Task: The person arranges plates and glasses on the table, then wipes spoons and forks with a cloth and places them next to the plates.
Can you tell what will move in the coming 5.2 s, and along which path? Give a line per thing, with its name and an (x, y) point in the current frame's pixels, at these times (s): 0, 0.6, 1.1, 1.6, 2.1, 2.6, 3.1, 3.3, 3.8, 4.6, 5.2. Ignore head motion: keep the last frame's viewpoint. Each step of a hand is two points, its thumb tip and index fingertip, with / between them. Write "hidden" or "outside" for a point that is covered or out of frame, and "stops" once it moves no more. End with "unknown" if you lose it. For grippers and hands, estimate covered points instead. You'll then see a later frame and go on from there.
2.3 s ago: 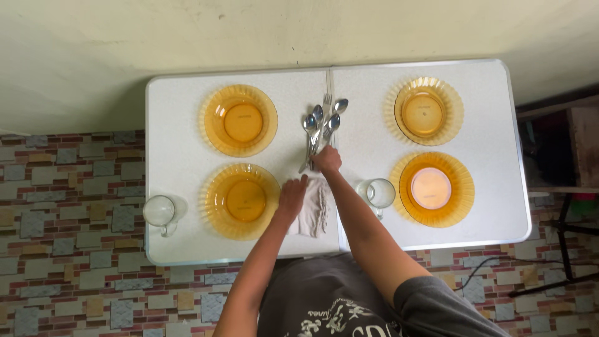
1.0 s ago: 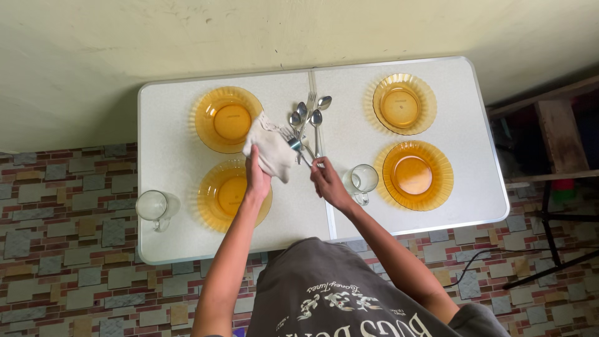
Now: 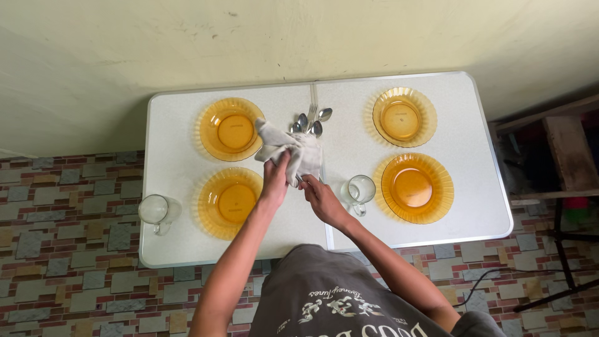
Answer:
off-white cloth: (289, 150) (306, 150) (295, 146) (264, 154) (230, 145) (252, 153) (255, 142) (251, 133) (240, 119) (277, 130) (293, 137)
metal fork: (299, 178) (305, 176) (309, 174) (268, 183) (240, 180) (251, 178) (262, 176) (262, 171) (287, 148) hidden hidden
left hand: (291, 152)/(297, 151) (295, 148)/(310, 149) (301, 150)/(306, 147) (256, 157)/(264, 154) (233, 149)/(245, 148) (254, 161)/(267, 161) (253, 146)/(267, 147) (255, 139)/(268, 136) (224, 131)/(235, 136) (281, 140)/(286, 129) (297, 147)/(299, 138)
right hand: (304, 185)/(302, 187) (320, 180)/(320, 186) (315, 184)/(313, 191) (270, 189)/(269, 196) (247, 192)/(246, 197) (258, 186)/(256, 195) (265, 182)/(264, 191) (270, 184)/(267, 188) (297, 168)/(297, 163) (286, 165)/(288, 166) (297, 163)/(297, 167)

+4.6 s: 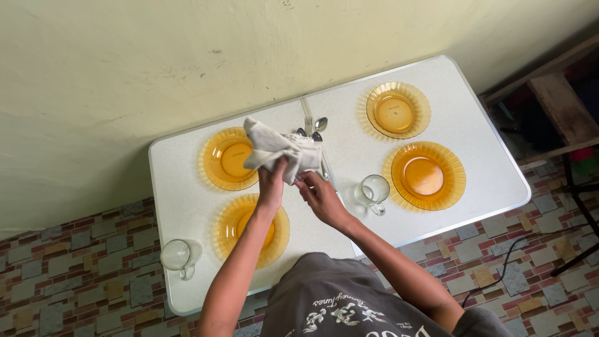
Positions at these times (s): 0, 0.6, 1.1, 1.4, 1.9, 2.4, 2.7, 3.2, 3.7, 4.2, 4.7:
off-white cloth: (282, 152) (299, 154) (291, 147) (291, 150) (299, 157) (271, 148) (287, 150) (297, 155) (288, 149) (302, 158) (273, 152)
metal fork: hidden hidden (307, 177) (307, 181) (308, 176) (309, 170) (310, 163) (308, 170) (306, 177) (305, 179) (305, 182)
left hand: (288, 160)/(290, 148) (305, 164)/(304, 154) (293, 153)/(296, 143) (297, 157)/(299, 149) (299, 162)/(302, 153) (255, 152)/(264, 142) (280, 162)/(290, 159) (302, 163)/(295, 144) (298, 157)/(299, 142) (308, 165)/(307, 156) (286, 158)/(282, 147)
right hand: (298, 183)/(300, 184) (309, 179)/(309, 182) (311, 182)/(310, 185) (310, 185)/(310, 190) (312, 186)/(314, 192) (325, 178)/(321, 178) (319, 177)/(321, 174) (314, 184)/(315, 182) (313, 185)/(316, 187) (314, 184)/(313, 189) (315, 193)/(313, 198)

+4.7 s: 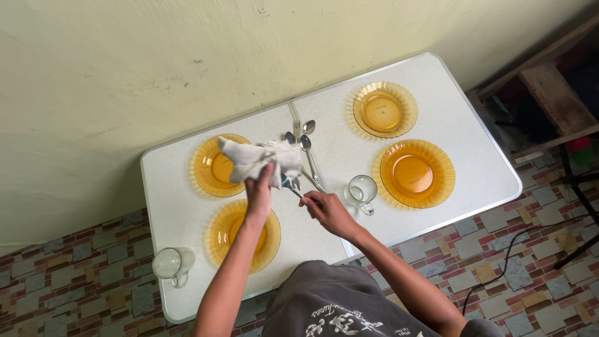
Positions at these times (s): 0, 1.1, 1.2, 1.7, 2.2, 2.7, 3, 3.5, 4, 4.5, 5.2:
off-white cloth: (261, 161) (280, 166) (280, 168) (284, 170) (250, 170) (262, 179) (272, 179) (253, 175) (266, 174) (246, 168) (268, 170)
metal fork: (293, 190) hidden hidden hidden (291, 198) (295, 177) (289, 186) (280, 201) (288, 189) (296, 177) hidden
left hand: (273, 167)/(270, 156) (286, 176)/(291, 166) (277, 177)/(277, 164) (292, 180)/(291, 165) (234, 171)/(250, 157) (266, 198)/(267, 175) (279, 197)/(280, 177) (267, 180)/(267, 166) (277, 181)/(277, 168) (247, 187)/(248, 163) (271, 177)/(278, 170)
right hand: (304, 201)/(302, 206) (299, 198)/(300, 199) (299, 197)/(299, 198) (303, 198)/(304, 199) (307, 206)/(305, 205) (301, 198)/(301, 190) (298, 202)/(296, 196) (289, 211)/(291, 209) (290, 208)/(291, 205) (309, 193)/(305, 186) (291, 200)/(291, 199)

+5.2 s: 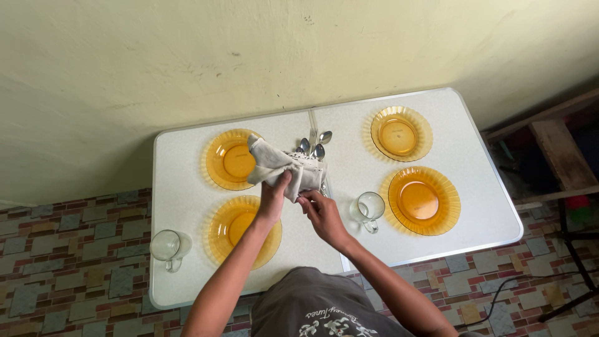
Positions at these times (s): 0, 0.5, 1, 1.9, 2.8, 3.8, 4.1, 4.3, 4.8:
off-white cloth: (285, 168) (288, 179) (250, 169) (276, 168) (288, 181) (285, 174) (240, 162) (263, 171) (278, 180)
left hand: (287, 175)/(293, 169) (298, 188)/(301, 179) (235, 180)/(245, 158) (283, 171)/(289, 164) (299, 196)/(300, 178) (294, 181)/(304, 176) (229, 169)/(241, 153) (252, 185)/(261, 168) (280, 181)/(284, 168)
right hand: (301, 201)/(301, 200) (302, 205)/(303, 211) (321, 208)/(315, 205) (302, 211)/(303, 207) (301, 208)/(303, 206) (306, 210)/(303, 214) (321, 208)/(313, 209) (315, 203)/(310, 200) (298, 215)/(297, 213)

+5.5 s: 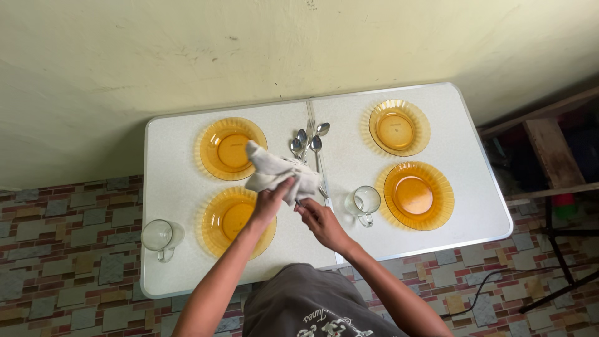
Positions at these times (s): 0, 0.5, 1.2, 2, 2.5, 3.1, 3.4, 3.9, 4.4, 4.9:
off-white cloth: (283, 174) (282, 178) (217, 157) (280, 175) (283, 180) (269, 173) (272, 178) (237, 168) (277, 181) (259, 170)
metal fork: hidden hidden (289, 204) hidden hidden (287, 200) (289, 194) (294, 185) (290, 191) (285, 197)
left hand: (291, 178)/(296, 173) (284, 179)/(287, 171) (221, 172)/(221, 153) (285, 183)/(287, 170) (291, 190)/(291, 177) (264, 177)/(271, 166) (277, 184)/(279, 171) (229, 182)/(238, 159) (280, 190)/(282, 174) (268, 173)/(273, 165)
right hand: (299, 212)/(296, 212) (296, 213)/(294, 215) (299, 216)/(293, 218) (296, 201)/(297, 204) (294, 207)/(293, 209) (289, 211)/(288, 206) (290, 211)/(289, 207) (308, 200)/(298, 195) (289, 214)/(288, 205) (292, 209)/(291, 204)

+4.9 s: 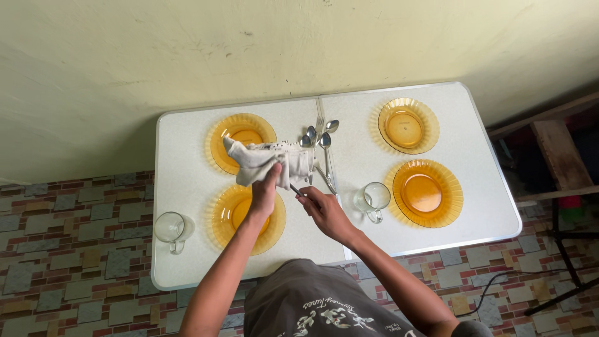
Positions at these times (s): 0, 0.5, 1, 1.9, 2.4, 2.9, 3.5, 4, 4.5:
off-white cloth: (269, 163) (234, 153) (253, 164) (289, 174) (283, 168) (293, 171) (289, 178) (279, 175) (291, 183)
metal fork: (294, 189) (295, 188) (314, 182) (305, 190) (300, 194) hidden hidden (298, 199) hidden
left hand: (277, 165)/(282, 158) (236, 161)/(237, 142) (252, 179)/(255, 159) (298, 183)/(294, 165) (285, 173)/(287, 159) (305, 181)/(298, 163) (294, 184)/(299, 176) (281, 179)/(287, 170) (302, 192)/(298, 175)
right hand: (301, 201)/(299, 196) (304, 205)/(303, 205) (325, 189)/(314, 196) (304, 196)/(304, 196) (306, 202)/(307, 201) (305, 194)/(307, 197) (304, 204)/(305, 204) (306, 208)/(308, 210) (302, 205)/(305, 211)

